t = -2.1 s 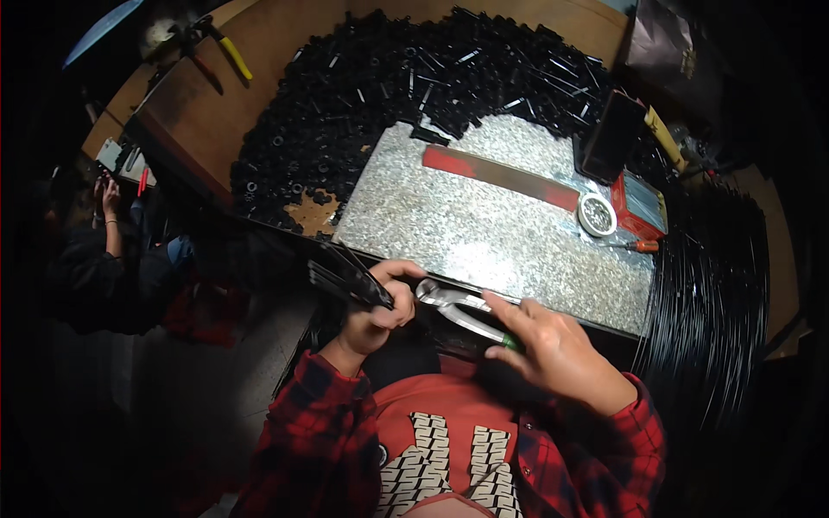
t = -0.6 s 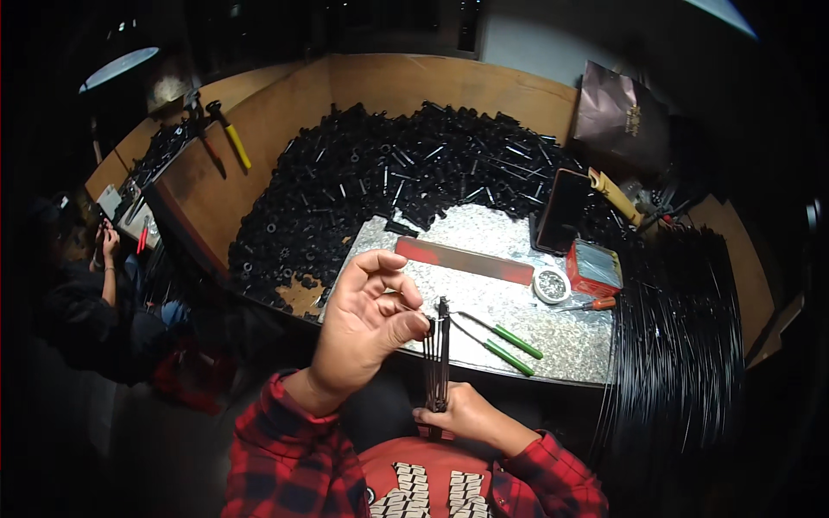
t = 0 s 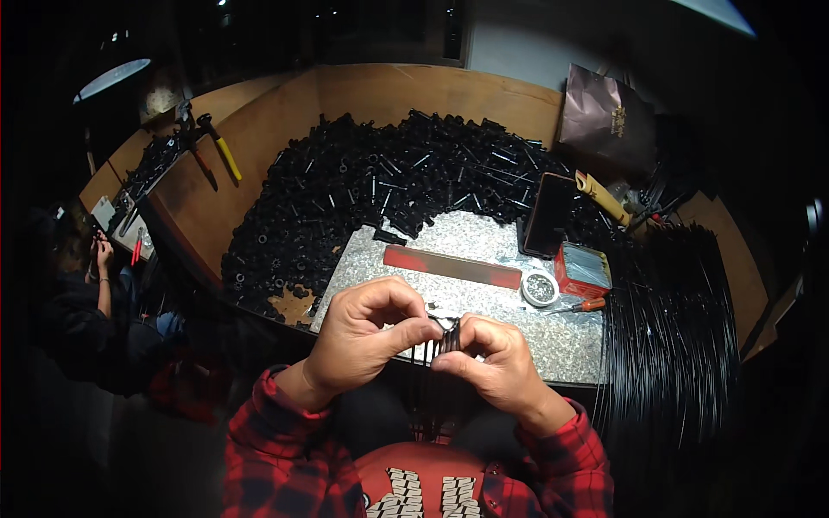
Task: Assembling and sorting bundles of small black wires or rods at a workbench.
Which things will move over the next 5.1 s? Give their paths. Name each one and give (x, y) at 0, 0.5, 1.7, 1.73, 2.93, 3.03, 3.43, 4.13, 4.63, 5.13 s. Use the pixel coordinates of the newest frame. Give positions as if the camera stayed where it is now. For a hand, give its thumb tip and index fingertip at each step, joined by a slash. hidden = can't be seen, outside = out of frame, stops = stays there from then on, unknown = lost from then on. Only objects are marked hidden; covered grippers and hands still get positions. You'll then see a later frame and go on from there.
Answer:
bundle of thin black ribs: (437, 356) (452, 345) (472, 329) (468, 329) (430, 327) (430, 327) (429, 327) (423, 348) (421, 354) (420, 360)
black plastic ring hub: hidden hidden (310, 260) (312, 255) (412, 280) (411, 281) (420, 280) (423, 303) (421, 308) (420, 313)
left hand: (434, 331)/(427, 324) (453, 321)/(451, 313) (304, 265)/(300, 251) (312, 262)/(310, 247) (408, 301)/(417, 267) (411, 301)/(416, 269) (412, 291)/(424, 265) (405, 311)/(420, 294) (406, 317)/(430, 294) (406, 317)/(430, 293)
right hand: (435, 364)/(457, 360) (451, 350)/(460, 348) (470, 331)/(474, 326) (462, 333)/(469, 330) (426, 323)/(432, 322) (426, 323)/(432, 323) (427, 319)/(428, 325) (423, 327)/(422, 337) (426, 332)/(419, 345) (433, 337)/(405, 338)

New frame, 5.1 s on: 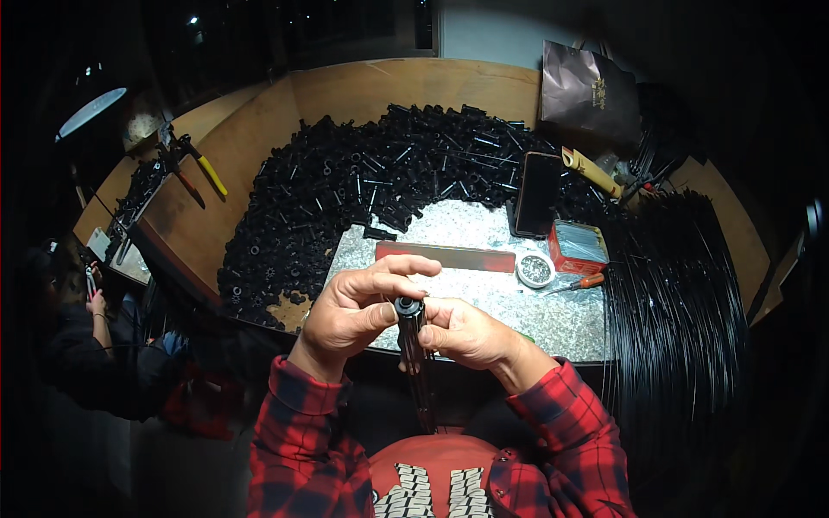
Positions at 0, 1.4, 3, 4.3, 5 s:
green-handled cutting pliers: (521, 336) (521, 336) (521, 336) (456, 336) (454, 361)
bundle of thin black ribs: (414, 354) (370, 336) (373, 355) (386, 368) (393, 370)
black plastic ring hub: (408, 307) (361, 333) (366, 345) (381, 360) (388, 364)
left hand: (394, 313)/(416, 286) (380, 330)/(379, 313) (391, 336)/(376, 337) (425, 372)/(389, 338) (438, 372)/(402, 346)
right hand: (425, 330)/(400, 333) (378, 340)/(384, 332) (381, 359)/(388, 358) (501, 335)/(509, 316) (505, 363)/(514, 353)

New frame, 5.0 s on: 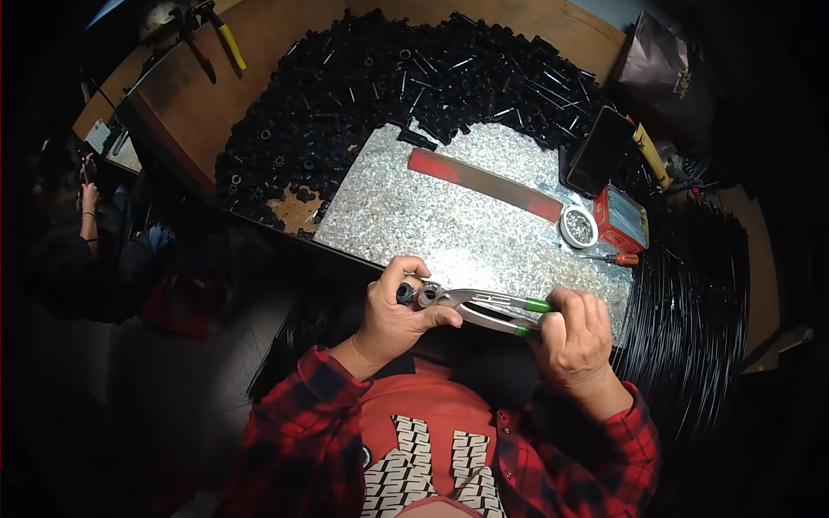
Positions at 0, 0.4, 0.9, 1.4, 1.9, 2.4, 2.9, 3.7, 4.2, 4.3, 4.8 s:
green-handled cutting pliers: (487, 308) (468, 372) (470, 376) (478, 370) (474, 343) (469, 337) (576, 220) (573, 195) (491, 308) (488, 315) (488, 329)
bundle of thin black ribs: (409, 302) (406, 326) (407, 331) (416, 327) (417, 323) (413, 320) (404, 325) (404, 323) (429, 330) (429, 334) (428, 338)
black plastic ring hub: (405, 294) (402, 319) (402, 323) (412, 320) (414, 315) (410, 313) (403, 319) (403, 316) (428, 323) (429, 326) (428, 331)
left hand: (462, 315)/(426, 275) (431, 379)/(430, 311) (425, 384)/(430, 324) (433, 384)/(436, 326) (444, 379)/(446, 304) (459, 357)/(440, 291) (448, 375)/(429, 285) (453, 366)/(427, 279) (477, 371)/(451, 281) (479, 372)/(452, 283) (474, 383)/(449, 287)
right hand: (535, 322)/(552, 315) (489, 421)/(491, 403) (498, 396)/(493, 404) (508, 402)/(503, 397) (516, 369)/(494, 330) (483, 350)/(502, 340) (589, 246)/(593, 242) (577, 222)/(579, 223) (450, 332)/(451, 321) (446, 336)/(450, 323) (434, 351)/(446, 327)

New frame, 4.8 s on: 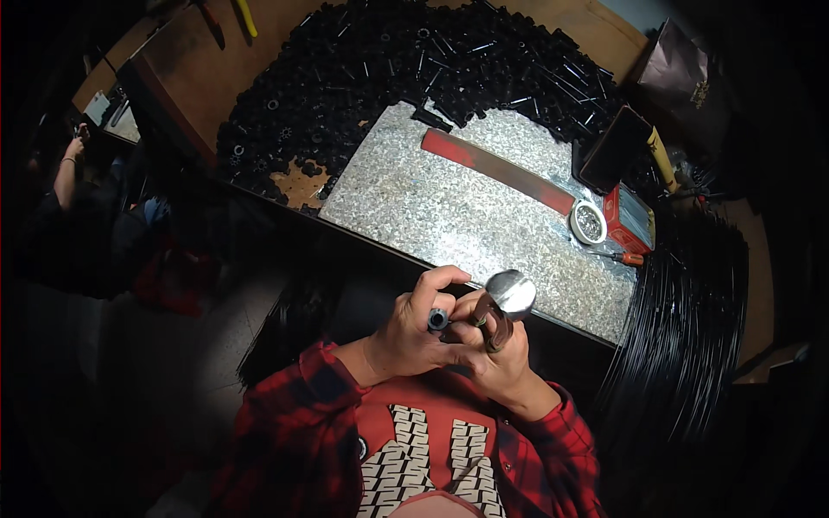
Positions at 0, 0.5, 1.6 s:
green-handled cutting pliers: (497, 320) (480, 277) (480, 327)
bundle of thin black ribs: (438, 326) (416, 318) (411, 305)
black plastic ring hub: (438, 320) (414, 310) (409, 297)
left hand: (483, 375)/(462, 275) (459, 373)/(442, 269) (461, 346)/(435, 255)
right hand: (442, 340)/(456, 316) (433, 332)/(452, 306) (514, 342)/(502, 299)

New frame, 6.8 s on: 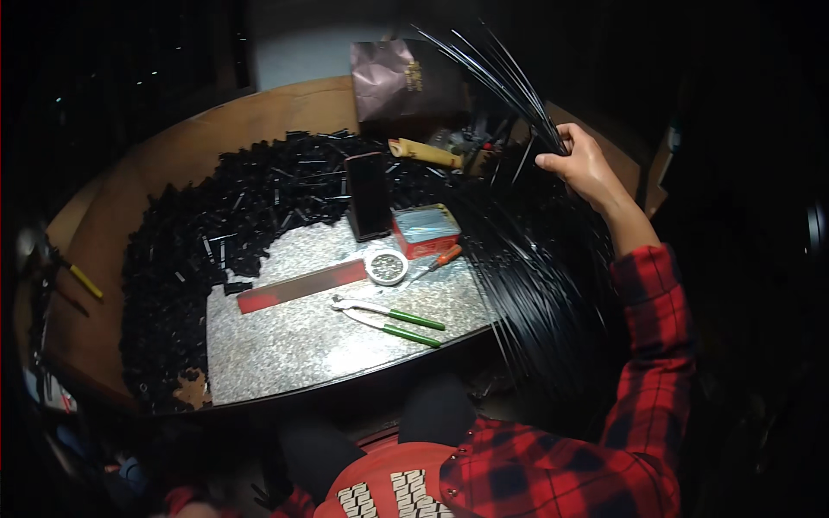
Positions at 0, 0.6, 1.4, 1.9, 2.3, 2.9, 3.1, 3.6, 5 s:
loose bunch of long black ribs: (541, 123) (323, 261) (296, 286) (213, 298) (220, 297) (238, 290) (256, 275) (271, 276) (272, 282)
left hand: outside (326, 269)/(356, 267) (268, 286)/(286, 284) (195, 289)/(222, 284) (216, 279)/(236, 278) (220, 263)/(250, 268) (228, 257)/(249, 266) (229, 265)/(258, 264) (229, 267)/(240, 270)
right hand: (538, 157)/(549, 141) (332, 290)/(315, 219) (310, 272)/(321, 285) (343, 185)/(351, 202) (349, 156)/(353, 176) (291, 240)/(303, 251) (272, 281)/(280, 288) (268, 280)/(278, 281) (269, 301)/(269, 292)

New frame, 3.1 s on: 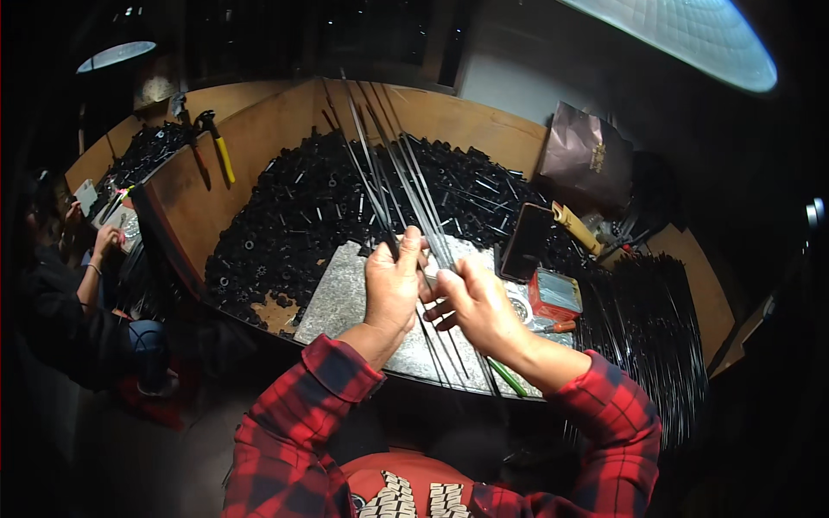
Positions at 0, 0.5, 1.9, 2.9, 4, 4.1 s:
loose bunch of long black ribs: (427, 259) (441, 267) (442, 274) (434, 279) (436, 306) (437, 305)
left hand: (411, 230)/(422, 247) (409, 237)/(429, 250) (408, 239)/(408, 246) (444, 308)/(435, 230) (423, 250)/(421, 233) (422, 252)/(420, 234)
right hand: (442, 272)/(441, 282) (438, 270)/(443, 275) (439, 289)/(435, 281) (439, 298)/(431, 281) (487, 362)/(476, 360) (487, 359)/(476, 363)

